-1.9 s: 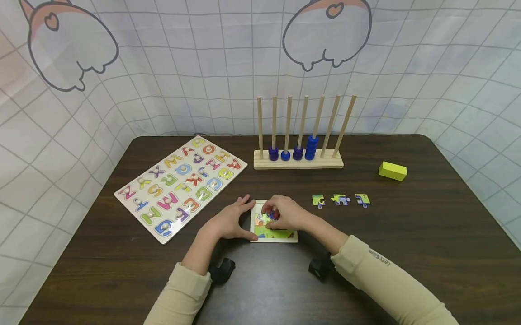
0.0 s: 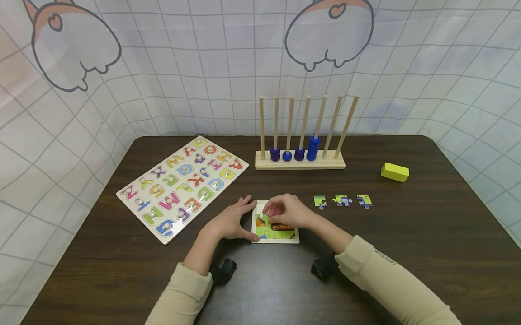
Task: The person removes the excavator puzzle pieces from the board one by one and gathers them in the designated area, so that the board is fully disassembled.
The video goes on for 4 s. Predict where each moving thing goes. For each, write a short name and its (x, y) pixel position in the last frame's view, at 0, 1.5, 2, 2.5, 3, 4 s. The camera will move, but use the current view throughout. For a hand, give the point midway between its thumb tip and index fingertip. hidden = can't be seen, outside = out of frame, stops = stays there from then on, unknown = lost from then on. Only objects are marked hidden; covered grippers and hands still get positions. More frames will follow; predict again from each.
green and orange puzzle piece: (262, 220) (311, 215) (322, 217) (323, 216) (323, 217) hidden
right hand: (265, 215) (314, 211) (325, 212) (326, 211) (326, 211) (296, 212)

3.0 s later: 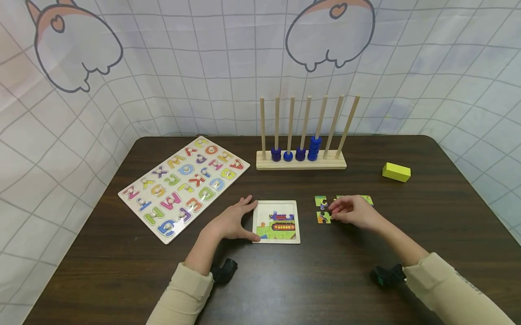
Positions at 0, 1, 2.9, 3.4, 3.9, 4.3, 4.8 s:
purple and red puzzle piece: (278, 219) (278, 219) (276, 219) (276, 221) (280, 218) (294, 215) (315, 213)
right hand: (327, 211) (297, 212) (274, 220) (273, 221) (279, 218) (292, 214) (313, 211)

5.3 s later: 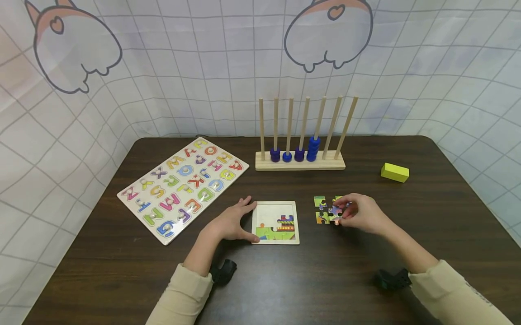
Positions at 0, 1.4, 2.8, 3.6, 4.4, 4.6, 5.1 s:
purple and red puzzle piece: (335, 213) (345, 216) hidden (346, 217) stops
right hand: (333, 211) (343, 214) (311, 210) (290, 216) (285, 220) stops

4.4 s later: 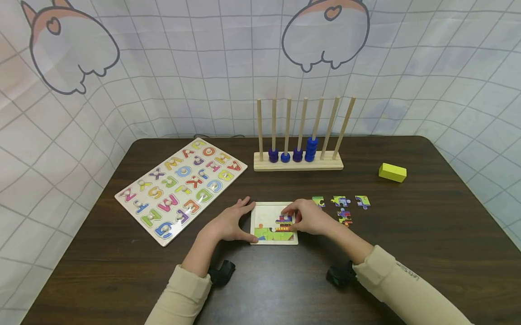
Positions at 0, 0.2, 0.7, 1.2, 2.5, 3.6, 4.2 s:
red and blue striped puzzle piece: (286, 221) (285, 221) (286, 219) (286, 217) (327, 214) (363, 217) (366, 216)
right hand: (284, 220) (283, 221) (283, 221) (284, 219) (323, 213) (358, 215) (362, 215)

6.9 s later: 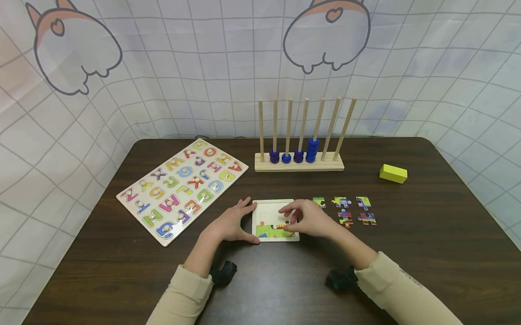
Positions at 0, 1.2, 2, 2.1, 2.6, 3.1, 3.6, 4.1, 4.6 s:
green and blue corner puzzle piece: (263, 231) (263, 231) (263, 230) (263, 230) (263, 231) (268, 228) (287, 229) (313, 232) (324, 237)
right hand: (280, 219) (262, 228) (262, 228) (263, 228) (262, 228) (268, 225) (287, 226) (312, 228) (323, 233)

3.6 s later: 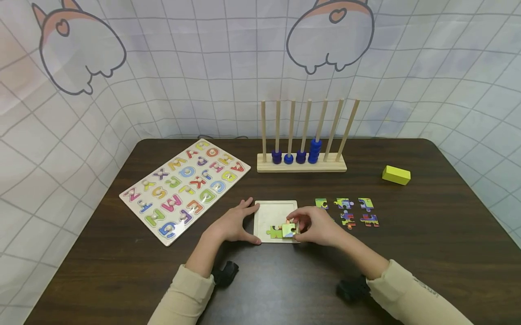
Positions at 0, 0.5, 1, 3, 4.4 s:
green and blue corner puzzle piece: (289, 230) (315, 233) (326, 238) hidden hidden
right hand: (289, 227) (314, 229) (325, 234) (301, 229) (278, 231)

